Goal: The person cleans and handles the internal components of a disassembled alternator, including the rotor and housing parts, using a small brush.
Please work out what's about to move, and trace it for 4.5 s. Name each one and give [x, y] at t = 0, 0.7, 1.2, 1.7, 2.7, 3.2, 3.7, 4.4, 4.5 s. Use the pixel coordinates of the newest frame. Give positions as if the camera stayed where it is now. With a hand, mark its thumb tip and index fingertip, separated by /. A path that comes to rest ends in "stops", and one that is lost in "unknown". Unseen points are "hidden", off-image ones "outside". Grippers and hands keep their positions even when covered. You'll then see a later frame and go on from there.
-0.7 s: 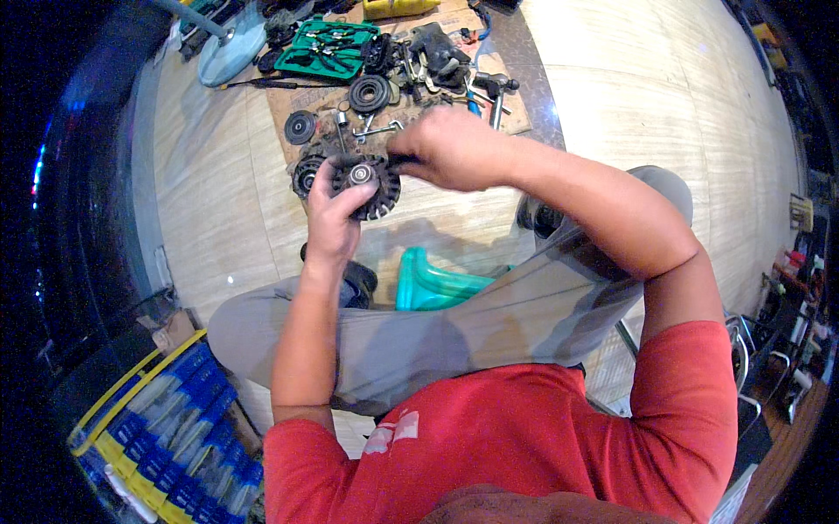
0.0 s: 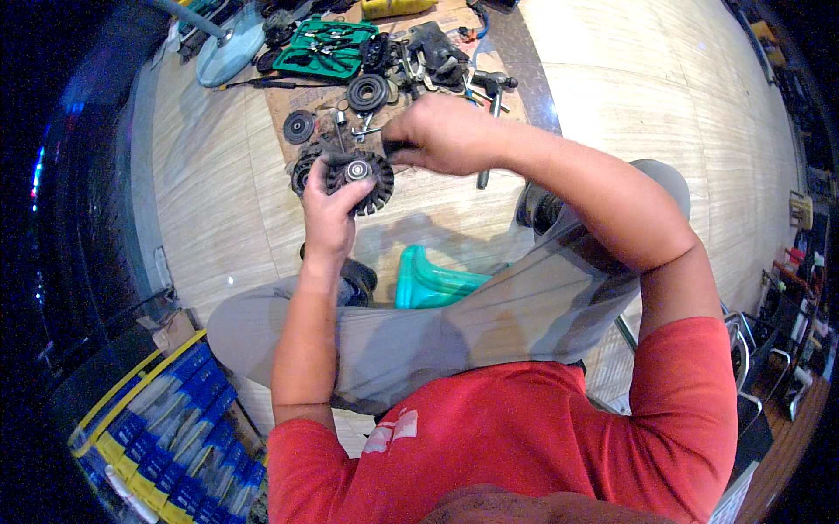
black finned alternator rotor with bearing: [359, 182] [352, 179] [360, 182] [362, 189] [379, 200] [363, 184] stops
left hand: [369, 181]/[354, 153] [361, 173]/[342, 153] [369, 180]/[350, 156] [372, 194]/[355, 160] [385, 202]/[371, 169] [370, 186]/[357, 158] [383, 178]/[368, 155] [374, 173]/[360, 162] [375, 175]/[360, 162]
right hand: [400, 165]/[406, 150] [397, 158]/[400, 144] [396, 161]/[401, 146] [399, 169]/[397, 154] [406, 177]/[411, 163] [405, 162]/[411, 151] [409, 180]/[417, 172] [407, 187]/[407, 182] [407, 186]/[408, 181]

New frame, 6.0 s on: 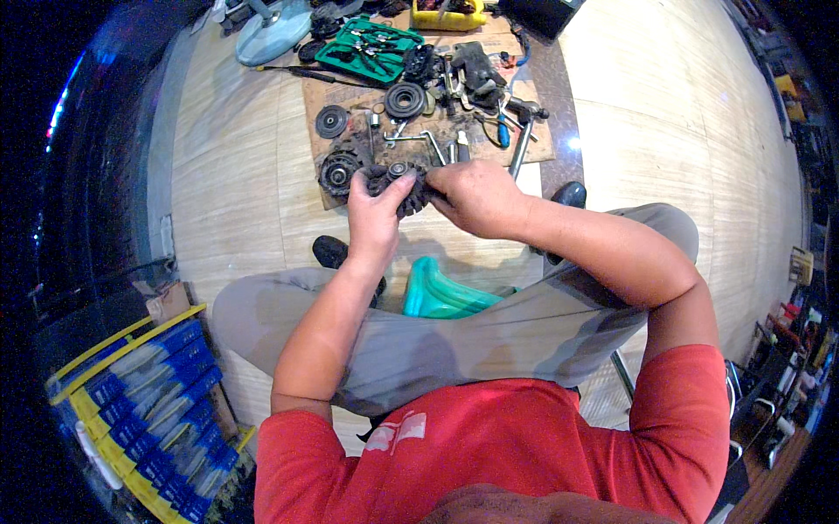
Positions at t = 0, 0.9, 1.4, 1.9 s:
black finned alternator rotor with bearing: [399, 189] [403, 192] [409, 193] [409, 161]
left hand: [409, 176]/[393, 165] [411, 183]/[398, 168] [420, 190]/[403, 178] [418, 165]/[404, 152]
right hand: [436, 198]/[443, 189] [470, 123]/[471, 114] [525, 105]/[513, 93] [535, 135]/[514, 121]

